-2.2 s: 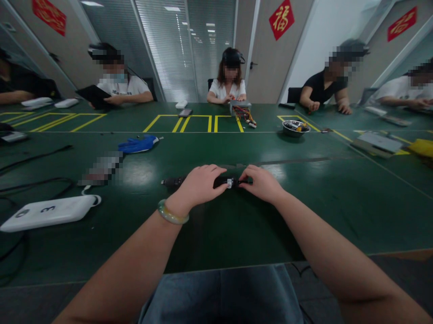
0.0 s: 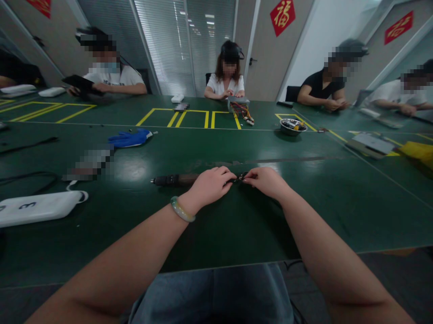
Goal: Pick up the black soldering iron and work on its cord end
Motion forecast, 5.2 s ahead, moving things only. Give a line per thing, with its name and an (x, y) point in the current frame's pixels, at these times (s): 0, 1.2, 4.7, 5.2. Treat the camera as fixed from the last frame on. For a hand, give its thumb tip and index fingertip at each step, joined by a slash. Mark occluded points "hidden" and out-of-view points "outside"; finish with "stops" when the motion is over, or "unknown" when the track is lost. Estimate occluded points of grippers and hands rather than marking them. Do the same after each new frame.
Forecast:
black corded soldering iron: (195, 180) (194, 180) hidden (283, 165)
left hand: (232, 183)/(236, 178) (231, 184)/(234, 178) (237, 212)/(230, 211) (237, 212)/(230, 210)

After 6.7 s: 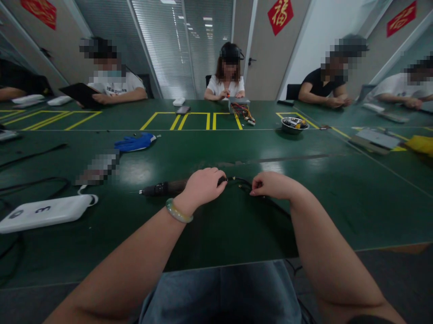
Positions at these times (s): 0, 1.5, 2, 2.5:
black corded soldering iron: (184, 186) (193, 181) stops
right hand: (253, 195)/(255, 194) (237, 180)/(240, 181) (237, 180)/(237, 177) (235, 181)/(232, 177)

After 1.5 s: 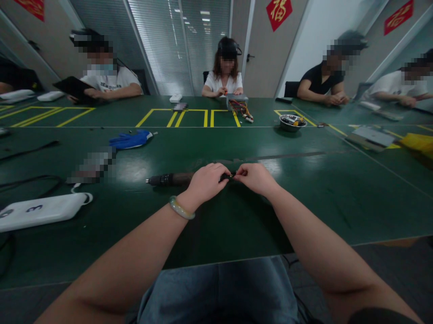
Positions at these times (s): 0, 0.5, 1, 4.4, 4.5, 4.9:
black corded soldering iron: (189, 178) (188, 178) (189, 179) hidden hidden (218, 158)
left hand: (228, 180)/(229, 175) (228, 181)/(229, 176) (227, 181)/(229, 176) (239, 207)/(237, 205) stops

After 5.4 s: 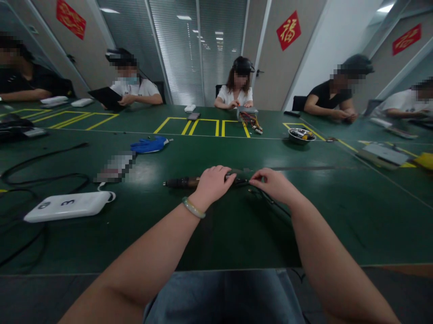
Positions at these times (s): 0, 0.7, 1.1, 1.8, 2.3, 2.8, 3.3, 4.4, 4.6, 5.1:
left hand: (235, 175)/(232, 171) (243, 194)/(238, 184) (243, 191)/(243, 180) (239, 187)/(244, 183) (239, 187)/(243, 182) (239, 187)/(243, 182) (239, 187)/(243, 181) (239, 186)/(243, 181) (239, 186)/(243, 182) (239, 181)/(241, 180)
right hand: (251, 182)/(251, 181) (258, 190)/(256, 189) (257, 189)/(255, 190) (253, 184)/(251, 184) (250, 185)/(248, 185) (248, 185)/(245, 176) (247, 186)/(244, 177) (249, 186)/(245, 179) stops

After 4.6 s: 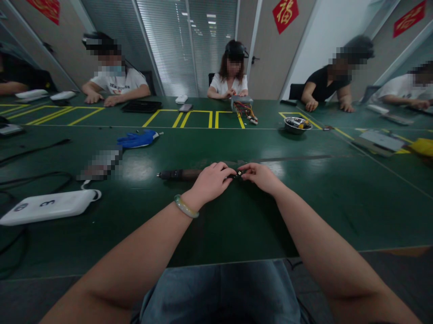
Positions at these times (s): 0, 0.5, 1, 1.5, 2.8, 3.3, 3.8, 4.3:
left hand: (232, 179)/(236, 174) (231, 173)/(233, 173) (229, 172)/(232, 172) (225, 167)/(227, 166) (224, 165)/(226, 160) (233, 179)/(237, 174) stops
right hand: (243, 177)/(239, 170) (242, 175)/(237, 171) (240, 180)/(233, 172) (241, 178)/(234, 165) (244, 177)/(242, 173) (244, 178)/(244, 177) (240, 178)/(240, 177) (239, 177)/(239, 169)

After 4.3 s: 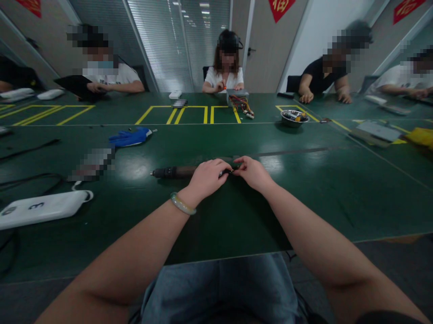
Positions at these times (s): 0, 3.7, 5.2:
left hand: (228, 174)/(232, 170) (259, 245)/(248, 236) (227, 175)/(224, 161)

